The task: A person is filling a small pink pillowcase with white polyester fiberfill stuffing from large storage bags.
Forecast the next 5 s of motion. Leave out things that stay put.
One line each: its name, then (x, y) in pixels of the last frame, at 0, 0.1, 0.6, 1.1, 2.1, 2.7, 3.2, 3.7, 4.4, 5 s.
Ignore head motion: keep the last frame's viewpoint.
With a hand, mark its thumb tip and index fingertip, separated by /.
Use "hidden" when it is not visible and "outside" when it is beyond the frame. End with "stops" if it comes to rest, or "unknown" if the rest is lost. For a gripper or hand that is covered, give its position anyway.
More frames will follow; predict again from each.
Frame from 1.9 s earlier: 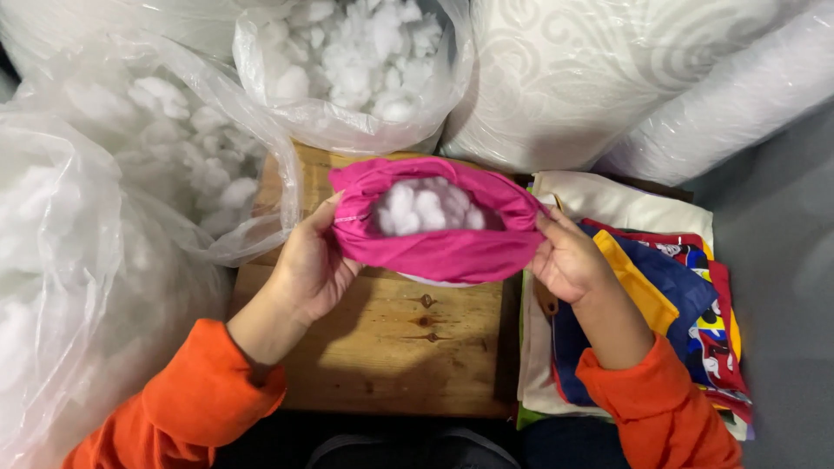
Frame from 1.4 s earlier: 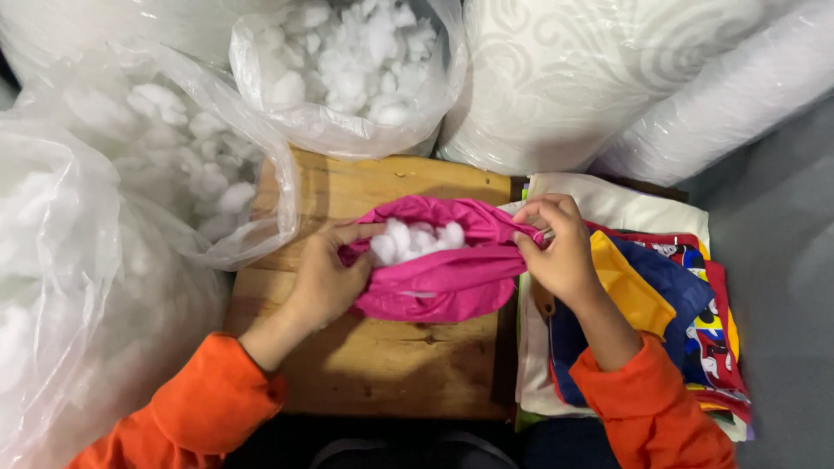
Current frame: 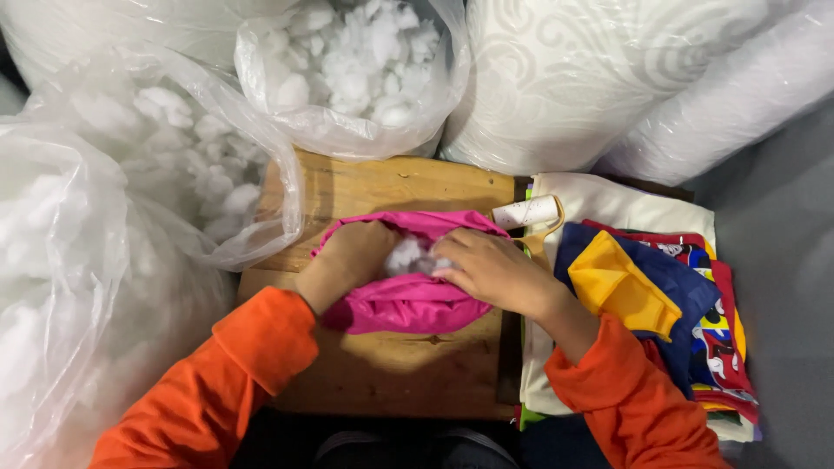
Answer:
pink pillowcase: (412, 274) (411, 272) (416, 253) (416, 261) (415, 265) (425, 256) (420, 255) (394, 202) (394, 202) (421, 229)
handful of white fiberfill: hidden hidden hidden hidden hidden hidden hidden hidden (399, 53) (442, 151)
left hand: (380, 264)/(384, 244) (378, 262)/(387, 239) (425, 294)/(419, 299) (422, 294)/(418, 278) (395, 303)/(409, 252) (411, 309)/(428, 267) (420, 237)/(419, 198) (377, 116)/(356, 62) (393, 87)/(385, 46) (437, 252)/(442, 230)
right hand: (440, 274)/(439, 258) (442, 278)/(433, 256) (462, 288)/(478, 299) (449, 281)/(442, 273) (456, 322)/(452, 296) (449, 289)/(457, 288) (441, 214)/(439, 199) (387, 91)/(358, 19) (382, 79)/(366, 44) (471, 159)/(458, 130)

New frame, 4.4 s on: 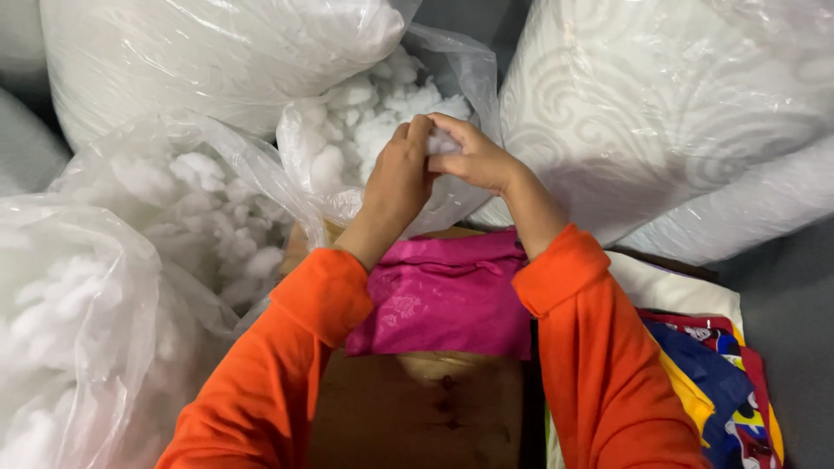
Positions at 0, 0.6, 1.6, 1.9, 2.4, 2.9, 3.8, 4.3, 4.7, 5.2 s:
pink pillowcase: (440, 297) (451, 314) (462, 371) (461, 365) (459, 370) (451, 349) (466, 337) (459, 341) (456, 350) (467, 369)
handful of white fiberfill: (440, 141) (481, 242) hidden hidden hidden hidden hidden hidden hidden hidden
left hand: (431, 169)/(427, 134) (466, 336)/(472, 315) (423, 350)/(432, 347) (447, 377)/(453, 363) (463, 405)/(466, 373) (415, 348)/(417, 343) (456, 379)/(457, 362) (439, 391)/(416, 370) (408, 305)/(398, 302) (390, 335)/(402, 354)
right hand: (422, 164)/(409, 131) (511, 254)/(498, 221) (523, 375)/(503, 362) (481, 383)/(470, 368) (511, 368)/(514, 365) (477, 426)/(493, 383) (460, 419)/(460, 380) (535, 337)/(560, 306) (550, 338)/(540, 339) (569, 363)/(544, 337)

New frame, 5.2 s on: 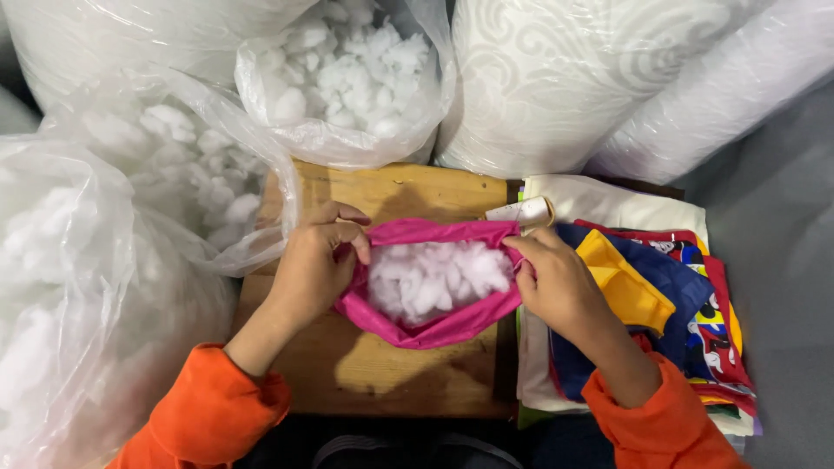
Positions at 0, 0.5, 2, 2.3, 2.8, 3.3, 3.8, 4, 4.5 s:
pink pillowcase: (433, 281) (434, 257) (424, 275) (425, 282) (420, 281) (420, 281) (420, 281) (420, 281) (416, 264)
handful of white fiberfill: hidden hidden hidden hidden hidden hidden (379, 98) (403, 77) (437, 252)
left hand: (354, 247)/(364, 261) (366, 253)/(381, 221) (424, 300)/(420, 283) (423, 302)/(415, 286) (380, 218)/(377, 198) (411, 212)/(415, 191) (388, 140)/(385, 117) (424, 251)/(409, 195) (370, 217)/(384, 213)
right hand: (524, 266)/(501, 246) (458, 291)/(457, 276) (449, 284)/(443, 282) (439, 292)/(441, 290) (441, 224)/(437, 211) (355, 129)/(336, 68) (384, 110)/(368, 91) (396, 77)/(397, 61) (430, 278)/(427, 279)

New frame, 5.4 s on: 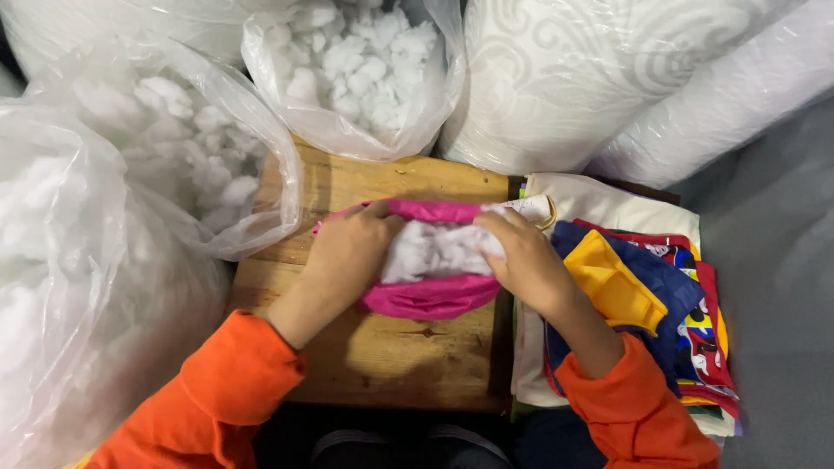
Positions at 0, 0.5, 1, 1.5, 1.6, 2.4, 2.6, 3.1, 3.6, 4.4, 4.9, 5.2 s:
pink pillowcase: (424, 258) (422, 261) (430, 255) (422, 261) (423, 255) (432, 259) (432, 255) (427, 261) (431, 254) (423, 277) (430, 275) (430, 270)
left hand: (378, 239)/(395, 232) (408, 269)/(426, 246) (373, 252)/(385, 250) (389, 247)/(403, 239) (422, 256)/(423, 225) (418, 270)/(429, 246) (392, 233)/(386, 220) (342, 224)/(352, 218) (430, 275)/(426, 263) (401, 309)/(377, 279) (397, 276)/(388, 268) (419, 287)/(422, 257)
right hand: (485, 253)/(471, 222) (440, 278)/(433, 257) (496, 253)/(475, 241) (492, 264)/(482, 246) (489, 266)/(478, 230) (458, 274)/(450, 263) (459, 260)/(456, 249) (409, 330)/(434, 289) (449, 349)/(457, 295) (471, 323)/(453, 290) (448, 292)/(455, 279) (475, 294)/(467, 255)

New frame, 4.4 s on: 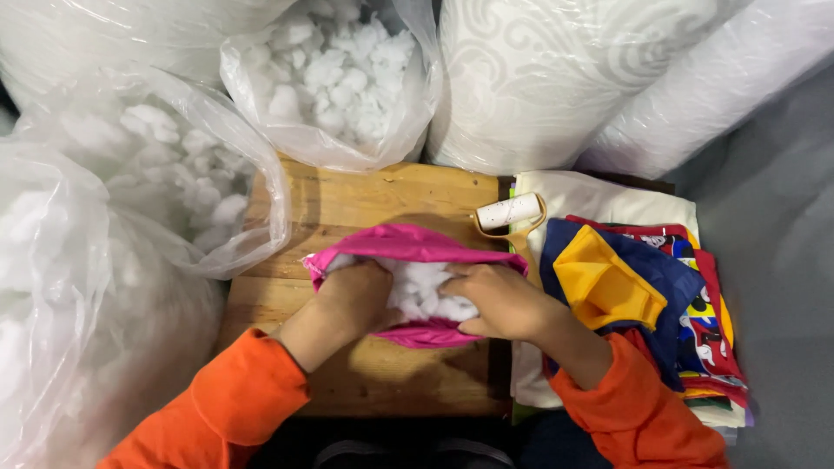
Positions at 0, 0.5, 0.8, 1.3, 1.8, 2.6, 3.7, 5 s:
pink pillowcase: (417, 284) (424, 281) (421, 277) (428, 276) (422, 263) (429, 271) (430, 298) (414, 282)
left hand: (396, 317)/(371, 288) (389, 284)/(381, 277) (409, 295)/(410, 265) (413, 279)/(409, 274) (378, 282)/(384, 281) (383, 287)/(376, 283) (362, 238)/(363, 247) (313, 229)/(299, 209)
right hand: (464, 328)/(445, 296) (440, 298)/(448, 284) (464, 299)/(453, 261) (443, 287)/(450, 291) (467, 288)/(459, 279) (499, 308)/(506, 264) (510, 265)/(506, 256) (533, 253)/(539, 249)

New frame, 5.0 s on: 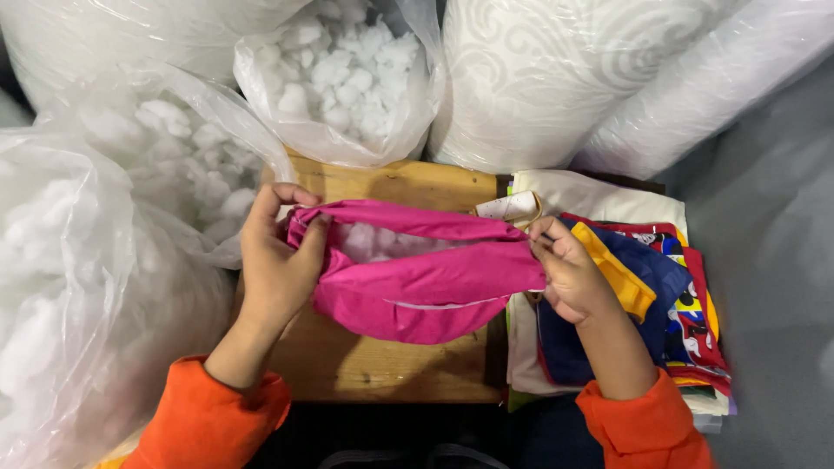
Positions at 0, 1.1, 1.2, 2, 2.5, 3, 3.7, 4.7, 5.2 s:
pink pillowcase: (417, 270) (433, 288) (431, 286) (408, 287) (412, 285) (413, 279) (412, 307) (410, 291) (410, 291)
handful of white fiberfill: hidden hidden hidden hidden hidden hidden hidden (352, 126) (379, 120)
left hand: (324, 218)/(311, 198) (369, 278)/(391, 225) (365, 285)/(396, 237) (425, 324)/(417, 290) (400, 308)/(402, 258) (398, 280)/(401, 264) (406, 341)/(402, 338) (342, 168)/(341, 93) (365, 147)/(377, 111)
right hand: (529, 244)/(535, 241) (397, 320)/(389, 319) (392, 304)/(387, 300) (430, 352)/(423, 314) (461, 306)/(455, 281) (426, 299)/(434, 290) (305, 90)/(299, 67) (371, 161)/(345, 98) (380, 128)/(378, 109)

